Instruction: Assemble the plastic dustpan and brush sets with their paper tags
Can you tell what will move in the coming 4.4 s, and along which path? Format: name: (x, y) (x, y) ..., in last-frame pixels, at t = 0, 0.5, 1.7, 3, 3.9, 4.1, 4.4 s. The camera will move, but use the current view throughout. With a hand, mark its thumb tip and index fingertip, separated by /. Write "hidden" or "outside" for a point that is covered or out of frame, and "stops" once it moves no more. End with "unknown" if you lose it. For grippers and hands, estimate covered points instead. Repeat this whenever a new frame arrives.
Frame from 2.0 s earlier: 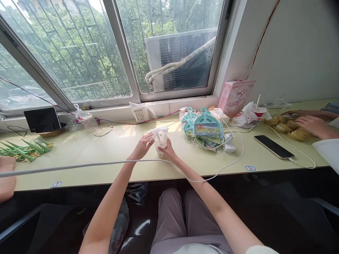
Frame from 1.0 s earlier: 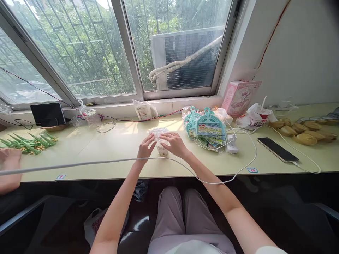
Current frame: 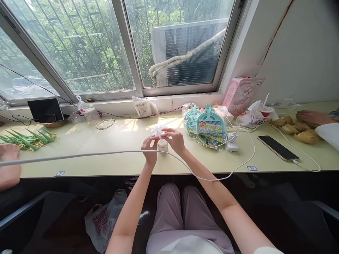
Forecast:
clear plastic cup with lid: (161, 140) (161, 138) (165, 120) (169, 110) stops
teal plastic dustpan: (211, 123) (211, 123) (211, 123) (211, 123) (206, 124) (203, 124) (188, 135)
teal hand brush: (211, 121) (211, 121) (211, 121) (211, 121) (206, 122) (203, 123) (188, 134)
colorful paper tag: (210, 128) (210, 128) (210, 128) (210, 128) (206, 130) (204, 130) (191, 138)
clear plastic packaging bag: (211, 125) (211, 125) (211, 125) (211, 125) (206, 126) (203, 126) (189, 136)
left hand: (158, 138)/(158, 138) (161, 145)/(161, 138) (149, 146)/(147, 142) (150, 147)/(150, 142) (149, 146)/(151, 144) (149, 146)/(151, 143) (155, 143)/(157, 141)
right hand: (161, 135)/(161, 137) (162, 143)/(160, 137) (164, 120)/(165, 115) (179, 123)/(178, 116) (220, 127)/(221, 128) (219, 127)/(219, 127) (203, 128)/(201, 128)

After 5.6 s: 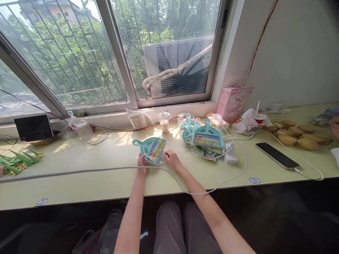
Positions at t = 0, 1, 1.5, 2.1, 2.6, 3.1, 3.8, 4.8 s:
teal plastic dustpan: (151, 150) (157, 152) (157, 148) (157, 150) (160, 153) (163, 156) (139, 147) (154, 158)
teal hand brush: (152, 149) (158, 151) (157, 148) (159, 150) (162, 152) (168, 153) (177, 148) (177, 162)
colorful paper tag: (157, 152) (162, 153) (162, 152) hidden hidden hidden (174, 164) (174, 164)
clear plastic packaging bag: (153, 151) (129, 152) (117, 153) stops
left hand: (147, 154)/(146, 151) (128, 150)/(123, 148) (152, 152)/(155, 152) (153, 156)/(151, 151) (157, 162)/(157, 152) (162, 165)/(160, 157) (128, 153)/(132, 151) (148, 154)/(147, 154)
right hand: (164, 154)/(164, 157) (167, 150)/(168, 148) (166, 151)/(167, 149) (164, 151)/(164, 143) (160, 155)/(165, 145) (161, 156)/(165, 147) (179, 143)/(179, 137) (178, 153)/(176, 153)

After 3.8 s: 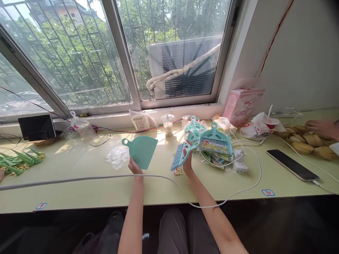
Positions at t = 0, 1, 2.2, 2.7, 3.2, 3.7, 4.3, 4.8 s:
teal plastic dustpan: (142, 150) (158, 162) (162, 158) (161, 159) (161, 156) (150, 153) (160, 155) (157, 153)
teal hand brush: (183, 154) (181, 168) (162, 161) (162, 161) (162, 158) (151, 154) (161, 155) (158, 153)
colorful paper tag: (179, 171) (179, 171) (179, 171) (179, 171) (179, 171) (174, 168) (166, 162) (163, 156)
left hand: (131, 157)/(134, 154) (151, 158)/(150, 158) (156, 158)/(157, 153) (157, 157)/(157, 155) (156, 156)/(155, 156) (147, 155)/(144, 154) (162, 161)/(159, 154) (158, 158)/(154, 152)
right hand: (185, 149)/(184, 142) (183, 159)/(181, 158) (167, 153)/(166, 153) (167, 153)/(167, 154) (175, 147)/(169, 150) (176, 158)/(175, 156) (170, 152)/(172, 154) (170, 151)/(176, 149)

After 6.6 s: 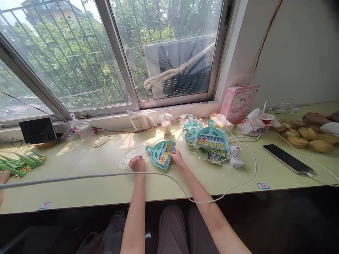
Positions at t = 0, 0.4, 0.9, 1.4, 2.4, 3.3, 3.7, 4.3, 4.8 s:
teal plastic dustpan: (162, 153) (161, 153) (159, 154) (161, 153) (160, 148) (162, 148) (163, 149) (165, 145) (160, 148)
teal hand brush: (162, 153) (161, 153) (160, 154) (161, 153) (161, 147) (163, 147) (163, 148) (165, 145) (160, 147)
colorful paper tag: (165, 154) (166, 152) (165, 154) (165, 154) (165, 151) (167, 154) (169, 154) (168, 147) (163, 150)
clear plastic packaging bag: (131, 157) (131, 158) (137, 151) (145, 144) (160, 147) (162, 149) (163, 150) (165, 147) (161, 149)
left hand: (140, 159)/(142, 156) (139, 155)/(140, 153) (142, 153)/(143, 151) (148, 153)/(151, 152) (159, 159)/(160, 155) (161, 156)/(155, 149) (163, 158)/(157, 149) (166, 163)/(164, 152) (156, 154)/(157, 151)
right hand: (168, 153)/(168, 149) (169, 152)/(169, 149) (167, 153)/(167, 150) (167, 153)/(168, 150) (166, 151)/(168, 149) (170, 147)/(171, 148) (170, 147)/(171, 149) (169, 150)/(171, 148) (164, 152)/(166, 150)

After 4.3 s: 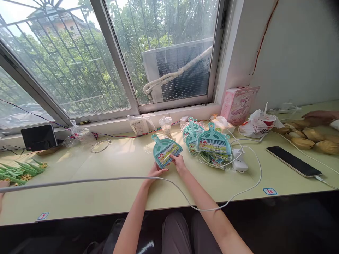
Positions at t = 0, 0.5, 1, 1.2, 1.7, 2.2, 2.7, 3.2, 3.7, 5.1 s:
teal plastic dustpan: (166, 150) (160, 153) (161, 152) (159, 153) (150, 154) (159, 156) (161, 157) (164, 152) (158, 153) (116, 165)
teal hand brush: (166, 150) (161, 152) (161, 151) (160, 153) (150, 154) (159, 156) (161, 155) (164, 151) (158, 151) (116, 164)
colorful paper tag: (169, 153) (164, 156) (164, 155) (164, 158) (154, 156) (162, 161) (163, 161) (165, 157) (160, 158) (122, 165)
clear plastic packaging bag: (166, 152) (161, 155) (162, 154) (161, 156) (152, 156) (160, 158) (161, 158) (164, 154) (159, 154) (116, 166)
left hand: (167, 169)/(165, 158) (157, 159)/(158, 156) (162, 163)/(160, 159) (160, 163)/(157, 158) (150, 161)/(149, 159) (158, 165)/(158, 163) (160, 167)/(156, 160) (160, 167)/(160, 160) (151, 159)/(151, 160) (129, 165)/(128, 161)
right hand: (170, 155)/(172, 152) (164, 158)/(167, 155) (165, 157)/(167, 154) (164, 157)/(165, 156) (172, 157)/(166, 150) (169, 153)/(170, 154) (172, 155)/(173, 149) (173, 155)/(173, 154) (168, 157)/(167, 155) (197, 151)/(196, 143)

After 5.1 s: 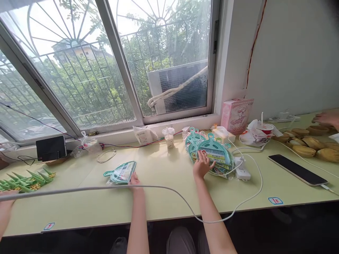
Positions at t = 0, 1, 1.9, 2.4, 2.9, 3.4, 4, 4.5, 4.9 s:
teal dustpan and brush set: (213, 152) (209, 153) (163, 162) (154, 161) (159, 163) (160, 164) (170, 155) (151, 163) (162, 166)
colorful paper tag: (215, 158) (210, 162) (167, 168) (158, 166) (164, 169) (165, 169) (172, 163) (174, 170) (179, 167)
clear plastic packaging bag: (213, 154) (209, 155) (163, 163) (155, 163) (160, 165) (161, 166) (121, 168) stops
left hand: (134, 173)/(133, 170) (139, 172)/(139, 166) (156, 171)/(154, 170) (150, 170)/(150, 166) (153, 169)/(153, 164) (148, 165)/(153, 164) (136, 167)/(141, 164) (147, 166)/(147, 164) (161, 173)/(158, 167)
right hand: (200, 159)/(198, 151) (195, 159)/(194, 151) (162, 178)/(155, 176) (166, 169)/(165, 167) (168, 166)/(171, 163) (168, 166)/(169, 163) (175, 162)/(177, 159) (180, 165)/(179, 157) (163, 173)/(163, 161)

